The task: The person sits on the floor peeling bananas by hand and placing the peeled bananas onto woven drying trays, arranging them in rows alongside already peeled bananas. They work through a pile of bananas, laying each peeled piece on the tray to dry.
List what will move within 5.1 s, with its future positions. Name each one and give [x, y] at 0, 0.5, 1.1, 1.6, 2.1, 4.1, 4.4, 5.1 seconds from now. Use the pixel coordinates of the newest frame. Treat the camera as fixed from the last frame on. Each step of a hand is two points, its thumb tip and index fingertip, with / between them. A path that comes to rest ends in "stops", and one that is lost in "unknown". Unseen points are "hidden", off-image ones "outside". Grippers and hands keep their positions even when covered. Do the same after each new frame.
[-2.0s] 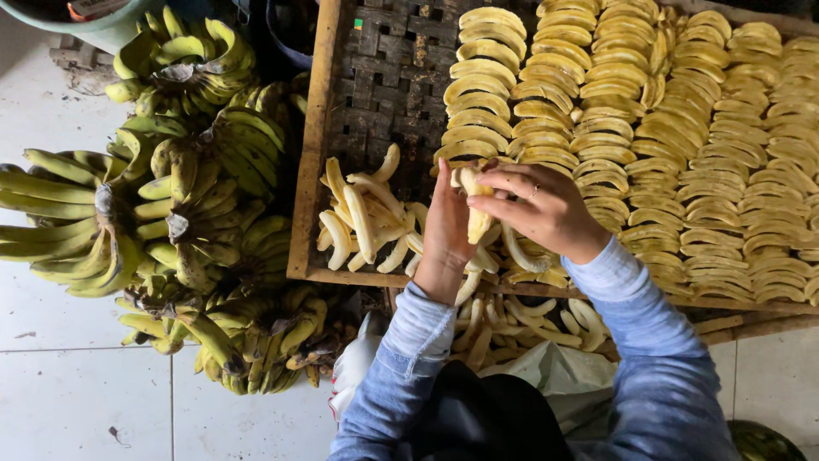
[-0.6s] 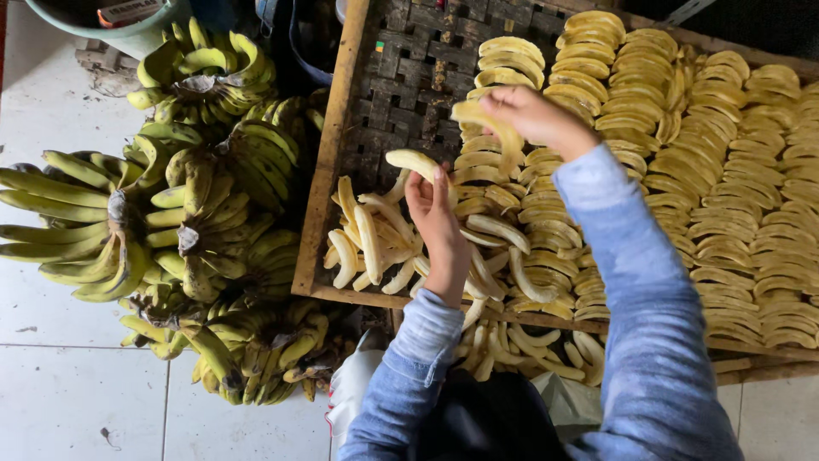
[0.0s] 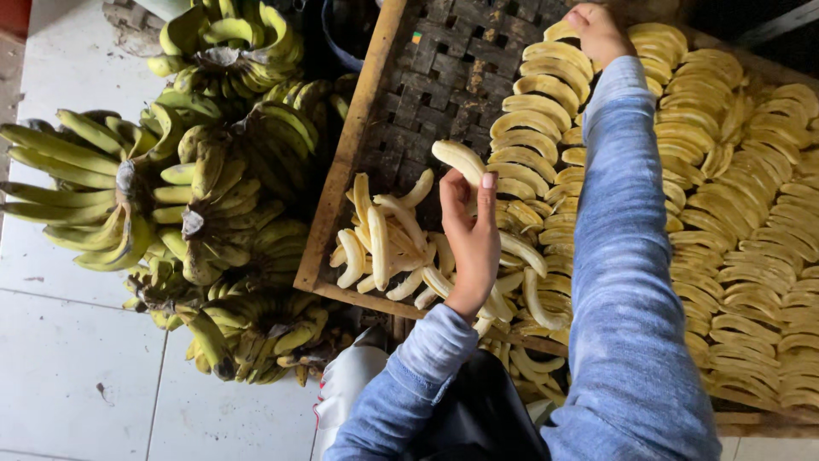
peeled banana slice: [557, 91] [578, 42] [578, 42] [578, 42] [578, 42] [578, 42] [578, 42] hidden
pale peeled banana half: [462, 159] [488, 155] [502, 122] hidden hidden hidden hidden hidden
left hand: [488, 179]/[480, 170] [507, 179]/[490, 166] [494, 198]/[486, 142] [509, 201]/[500, 165] [501, 189]/[493, 165] [494, 183]/[491, 168] [468, 175]/[463, 163] [338, 195]/[320, 183]

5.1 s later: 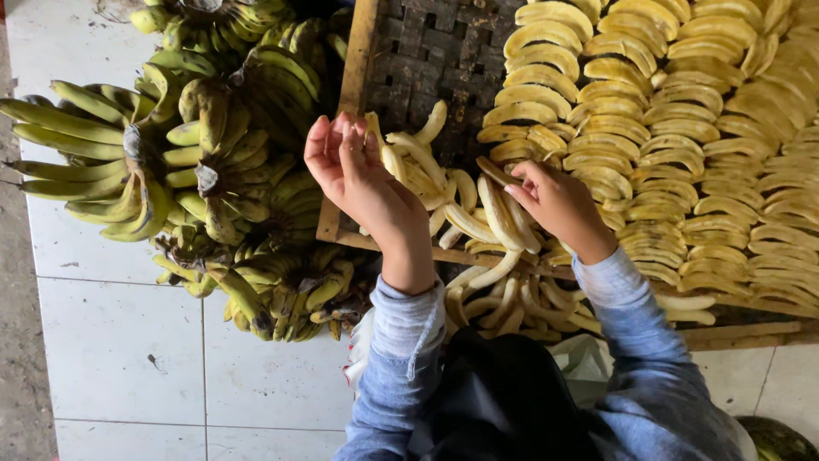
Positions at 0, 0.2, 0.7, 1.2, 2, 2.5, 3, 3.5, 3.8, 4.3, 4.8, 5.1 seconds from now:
curved peeled banana: hidden hidden hidden hidden [471, 190] [471, 190] [471, 190] [470, 201] [478, 192] [605, 218] [600, 230] [600, 230]
left hand: [345, 133]/[324, 123] [347, 141]/[325, 129] [356, 162]/[339, 150] [365, 197]/[350, 179] [318, 202]/[306, 183] [302, 203]/[292, 185] [300, 204]/[292, 186] [304, 202]/[297, 185] [313, 198]/[306, 180] [303, 202]/[296, 184] [306, 201]/[298, 183] [307, 194]/[299, 177]
right hand: [510, 188]/[518, 174] [494, 218]/[504, 190] [497, 257]/[502, 239] [515, 263]/[515, 248] [467, 207]/[484, 195] [620, 159]/[603, 158] [497, 163]/[506, 144] [464, 174]/[478, 143] [479, 173]/[491, 154] [621, 181]/[638, 162] [434, 138]/[432, 124] [424, 129]/[420, 109]

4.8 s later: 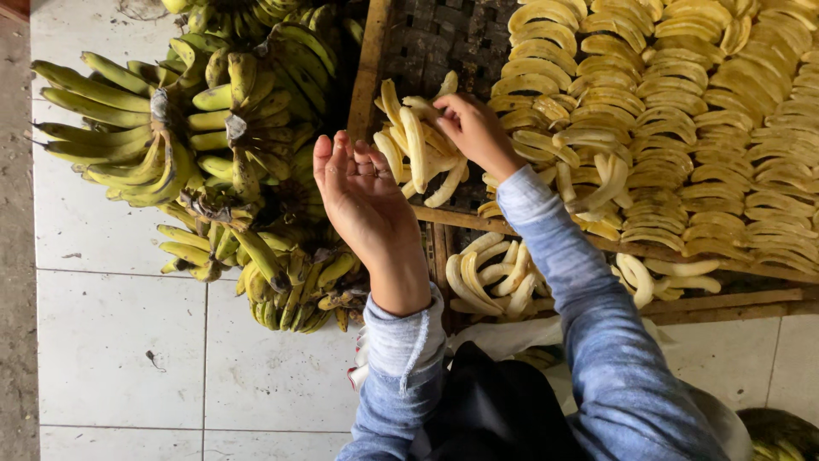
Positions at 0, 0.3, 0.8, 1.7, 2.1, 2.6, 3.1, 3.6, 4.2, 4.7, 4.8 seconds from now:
flat yellow banana slice: [429, 113] [423, 104] [468, 28] [471, 49] stops
flat yellow banana slice: hidden hidden [433, 95] [433, 95] [423, 108] [428, 94] [473, 19] [473, 32] stops
left hand: [332, 151]/[323, 138] [332, 146]/[324, 133] [356, 128]/[349, 118] [361, 129]/[354, 120] [322, 141]/[315, 130] [338, 133]/[332, 120] [361, 114]/[355, 107] [359, 119]/[354, 111] [373, 125]/[365, 116] stops
right hand: [441, 122]/[439, 109] [431, 116]/[427, 97] [486, 27]/[489, 19] [467, 30]/[462, 27] [446, 110]/[426, 101] [440, 108]/[439, 95] [460, 20]/[455, 12] [469, 1]/outside [508, 156]/[516, 145] [496, 166]/[494, 142] [499, 163]/[498, 145]

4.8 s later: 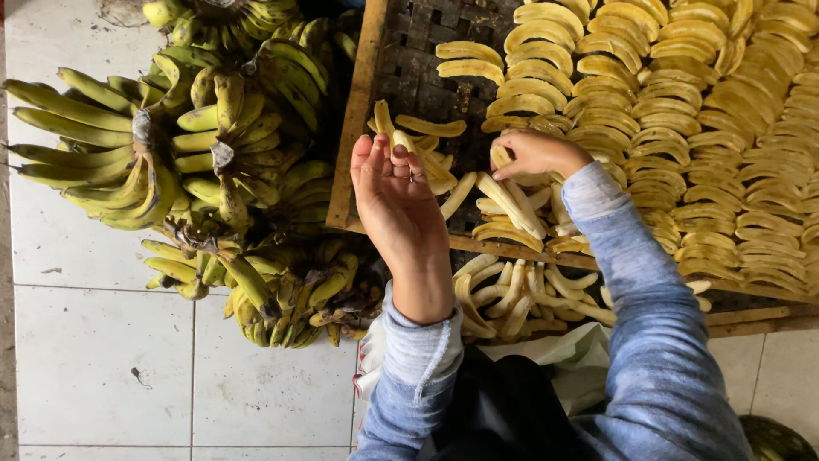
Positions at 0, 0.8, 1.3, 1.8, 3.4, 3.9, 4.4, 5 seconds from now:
short peeled banana piece: [587, 158] [587, 158] [587, 158] [587, 158] [587, 158] [587, 158] [587, 158] [530, 173]
arched yellow banana slice: [500, 158] [456, 88] [459, 82] stops
left hand: [372, 150]/[364, 140] [381, 142]/[375, 133] [377, 143]/[373, 132] [381, 143]/[375, 132] [438, 113]/[430, 109] [465, 105]/[460, 101] [438, 102]/[432, 98] [445, 114]/[442, 106]
right hand: [494, 178]/[493, 160] [475, 83]/[486, 75] [473, 92]/[494, 82] [489, 192]/[506, 180] unknown

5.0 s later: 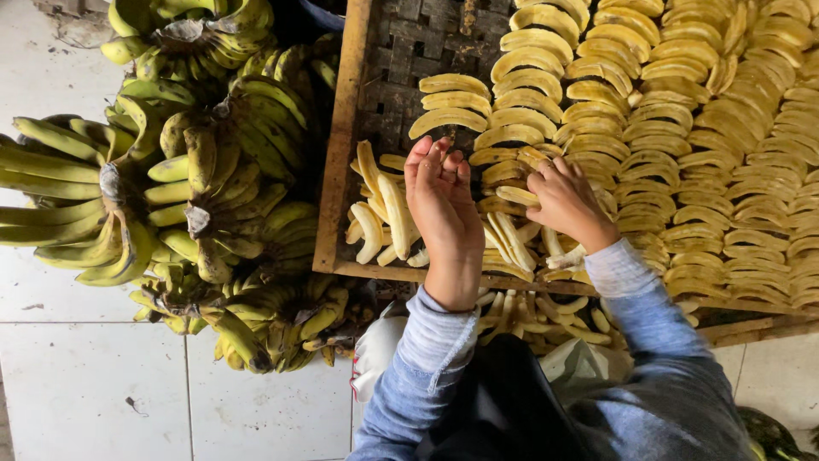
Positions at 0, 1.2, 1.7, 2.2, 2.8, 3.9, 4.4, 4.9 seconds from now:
left hand: [429, 152]/[425, 142] [441, 140]/[436, 134] [436, 138]/[432, 133] [440, 138]/[440, 131] [452, 158]/[458, 147] [442, 140]/[448, 130] stops

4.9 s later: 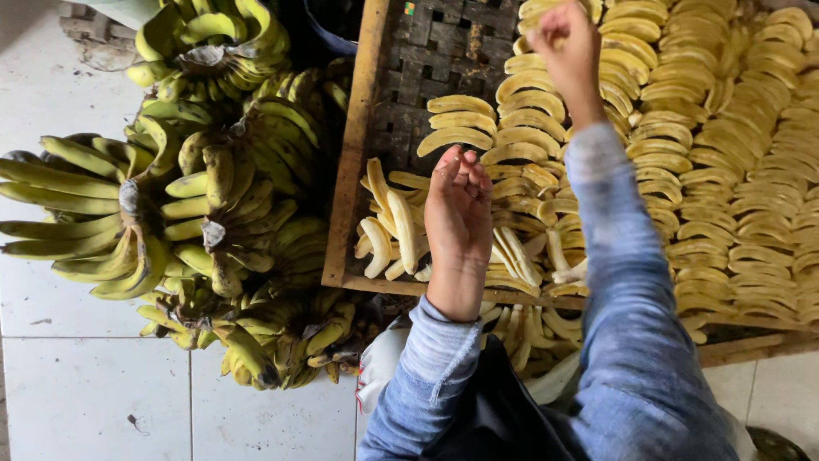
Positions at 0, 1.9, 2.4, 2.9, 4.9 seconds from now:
left hand: [450, 161]/[456, 151] [458, 157]/[462, 149] [456, 159]/[461, 149] [463, 161]/[469, 152] [461, 182]/[466, 170]

